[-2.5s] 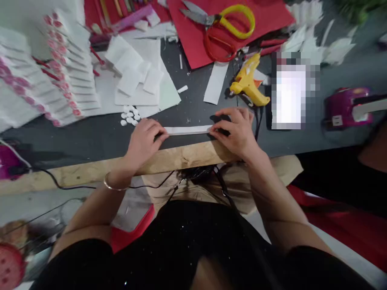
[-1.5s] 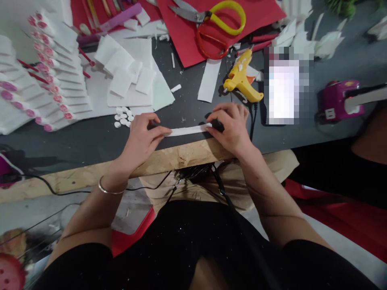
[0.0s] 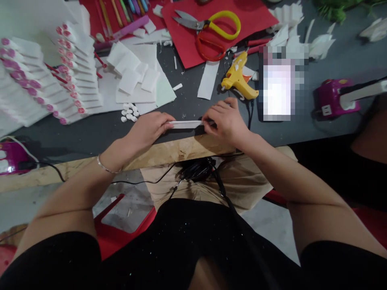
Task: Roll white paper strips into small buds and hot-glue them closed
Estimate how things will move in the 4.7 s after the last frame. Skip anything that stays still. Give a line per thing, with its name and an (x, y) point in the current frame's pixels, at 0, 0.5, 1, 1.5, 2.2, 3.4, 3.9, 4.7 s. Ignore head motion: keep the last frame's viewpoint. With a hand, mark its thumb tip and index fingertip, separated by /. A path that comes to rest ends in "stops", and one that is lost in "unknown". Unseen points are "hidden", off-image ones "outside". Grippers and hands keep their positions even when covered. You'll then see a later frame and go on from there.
left hand: (173, 124)/(173, 124) (170, 127)/(169, 131) (171, 118)/(167, 121) (171, 129)/(169, 131) (168, 129)/(168, 131) (169, 127)/(163, 132) (167, 125)/(172, 124) (189, 142)/(191, 127)
right hand: (204, 120)/(203, 124) (201, 125)/(204, 127) (202, 114)/(204, 118) (208, 121)/(203, 127) (210, 123)/(209, 127) (207, 122)/(211, 123) (208, 121)/(214, 118) (208, 119)/(213, 117)

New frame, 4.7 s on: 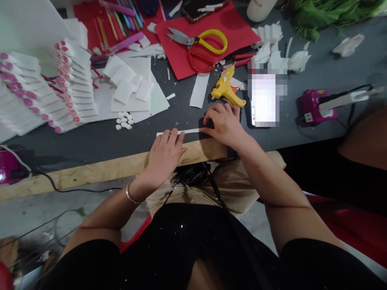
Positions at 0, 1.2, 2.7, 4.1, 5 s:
left hand: (183, 149)/(185, 134) (192, 151)/(193, 132) stops
right hand: (201, 127)/(205, 124) (234, 111)/(227, 107) (279, 108)/(277, 94) (265, 136)/(266, 121) (253, 139)/(254, 124)

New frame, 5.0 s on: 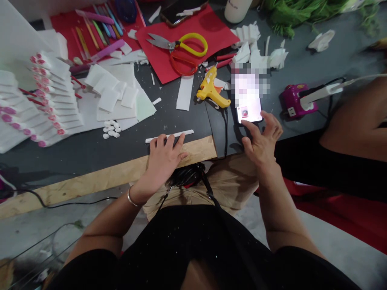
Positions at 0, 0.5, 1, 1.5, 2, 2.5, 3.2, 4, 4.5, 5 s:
right hand: (241, 138)/(241, 123) (242, 136)/(242, 121) (251, 137)/(256, 116) (251, 134)/(248, 121) (240, 136)/(239, 122) (258, 132)/(256, 118) (256, 130)/(250, 118) (253, 92)/(244, 81) (241, 83)/(238, 75) (208, 118)/(207, 105)

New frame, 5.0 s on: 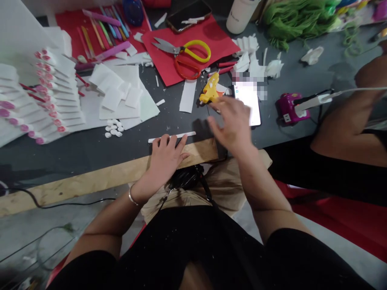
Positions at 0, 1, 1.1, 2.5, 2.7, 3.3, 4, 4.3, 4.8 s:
long folded white paper strip: (172, 137) (172, 137) (173, 137) (176, 138) (176, 137) (173, 139) (174, 138) (175, 138) (170, 119)
left hand: (185, 154)/(184, 137) (185, 154)/(185, 138) (184, 154)/(185, 138) (167, 140)/(166, 142) (167, 139)/(164, 141) (158, 143)/(157, 144) (159, 142)/(158, 144) (157, 146)/(159, 147) (162, 129)/(166, 127)
right hand: (210, 121)/(210, 109) (229, 109)/(253, 86) (215, 120)/(217, 108) (188, 136)/(187, 137) (188, 134)/(190, 135) (189, 135)/(190, 135) (187, 133)/(191, 131) (191, 133)/(191, 135) (187, 111)/(185, 102)

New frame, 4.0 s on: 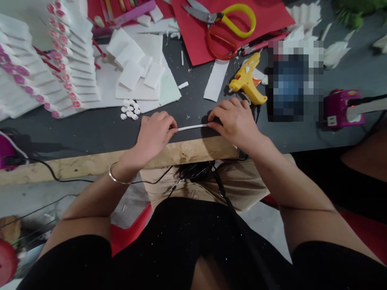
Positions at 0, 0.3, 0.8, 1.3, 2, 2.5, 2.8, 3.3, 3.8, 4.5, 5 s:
long folded white paper strip: (192, 126) (194, 127) (194, 103) (187, 79) (192, 84) (185, 82) (183, 66) (190, 75) (204, 69) (212, 66) (192, 61)
left hand: (175, 129)/(174, 131) (173, 133)/(175, 135) (182, 115)/(187, 112) (167, 97)/(170, 93) (174, 94)/(172, 98) (170, 93)/(171, 91) (167, 84)/(166, 87) (172, 92)/(167, 94) (173, 90)/(167, 97) (180, 97)/(176, 101) (184, 103)/(178, 106)
right hand: (208, 122)/(211, 121) (212, 123)/(211, 125) (217, 95)/(218, 84) (205, 69)/(206, 66) (215, 75)/(217, 78) (208, 66)/(210, 68) (177, 85)/(181, 76) (171, 86)/(176, 92) (180, 79)/(183, 84) (182, 78)/(185, 81) (178, 83)/(188, 80)

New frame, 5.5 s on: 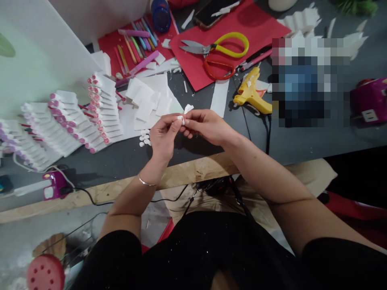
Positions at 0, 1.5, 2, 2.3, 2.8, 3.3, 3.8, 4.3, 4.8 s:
long folded white paper strip: (187, 111) (193, 139) (195, 141) (194, 139) (184, 121) stops

